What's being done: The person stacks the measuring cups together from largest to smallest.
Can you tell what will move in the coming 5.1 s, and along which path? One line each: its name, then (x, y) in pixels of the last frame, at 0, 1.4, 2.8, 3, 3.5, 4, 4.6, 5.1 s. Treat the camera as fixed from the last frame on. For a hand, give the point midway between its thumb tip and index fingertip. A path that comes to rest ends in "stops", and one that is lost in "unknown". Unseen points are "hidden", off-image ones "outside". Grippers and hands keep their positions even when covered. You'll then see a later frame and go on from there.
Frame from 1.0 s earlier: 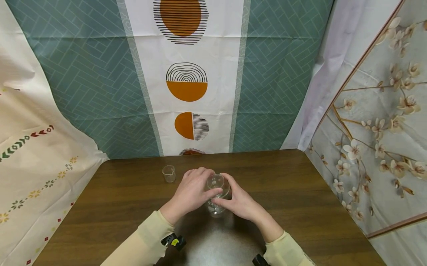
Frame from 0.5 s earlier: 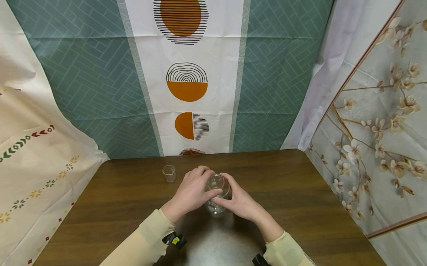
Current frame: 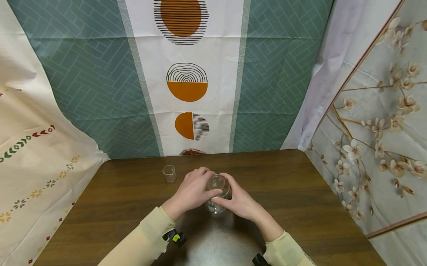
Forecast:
medium clear glass measuring cup: (216, 187) (216, 194) (217, 197) (217, 198) (217, 199) stops
left hand: (217, 186) (219, 191) (218, 195) (218, 195) (217, 195) (216, 196) (217, 195) (215, 192)

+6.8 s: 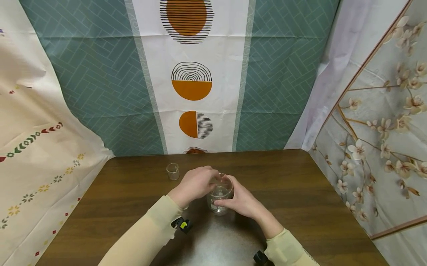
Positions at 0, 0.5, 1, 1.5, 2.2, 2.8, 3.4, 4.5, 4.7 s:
left hand: (216, 184) (214, 183) (210, 177) (203, 178) (194, 179) (186, 180) (180, 181) (173, 179) (172, 177)

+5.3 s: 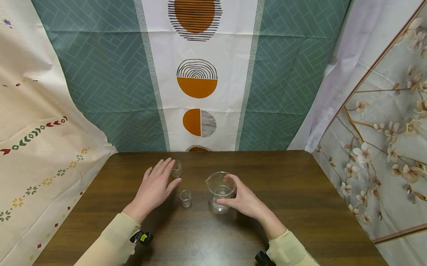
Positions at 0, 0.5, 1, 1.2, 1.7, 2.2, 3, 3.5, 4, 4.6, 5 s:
left hand: (175, 171) (175, 169) (175, 167) (175, 167) (175, 166) (176, 164) (176, 163) (175, 163) stops

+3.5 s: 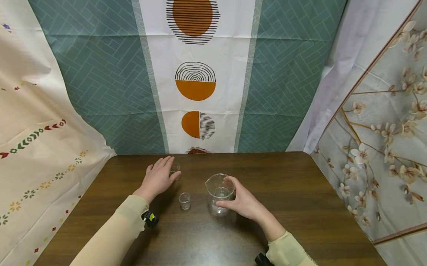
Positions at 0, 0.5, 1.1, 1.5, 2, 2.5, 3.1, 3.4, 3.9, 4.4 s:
left hand: (174, 165) (173, 166) (173, 168) (173, 168) (173, 170) (175, 171) stops

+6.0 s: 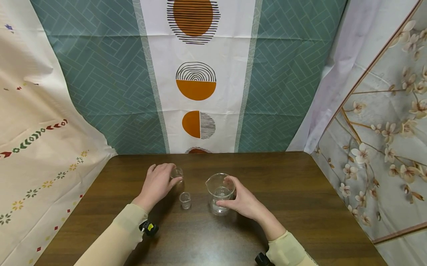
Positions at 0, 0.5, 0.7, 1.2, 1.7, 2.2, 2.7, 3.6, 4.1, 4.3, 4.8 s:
small clear glass measuring cup: (177, 177) (178, 177) (179, 177) (181, 177) (184, 176) (188, 177) (191, 177) (199, 178) (206, 179) (209, 180) (215, 183)
left hand: (175, 174) (176, 175) (177, 176) (180, 175) (183, 175) (187, 176) (190, 177) (199, 178) (206, 179) (209, 180) (215, 183)

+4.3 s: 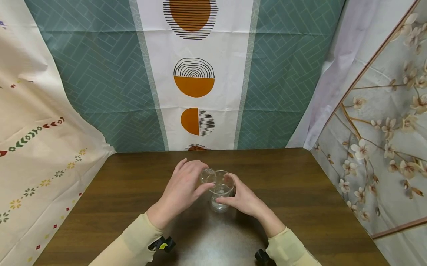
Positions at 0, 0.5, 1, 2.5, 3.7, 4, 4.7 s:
small clear glass measuring cup: (208, 178) (214, 181) (216, 181) (218, 183) (219, 185) stops
left hand: (208, 178) (214, 181) (217, 181) (220, 183) stops

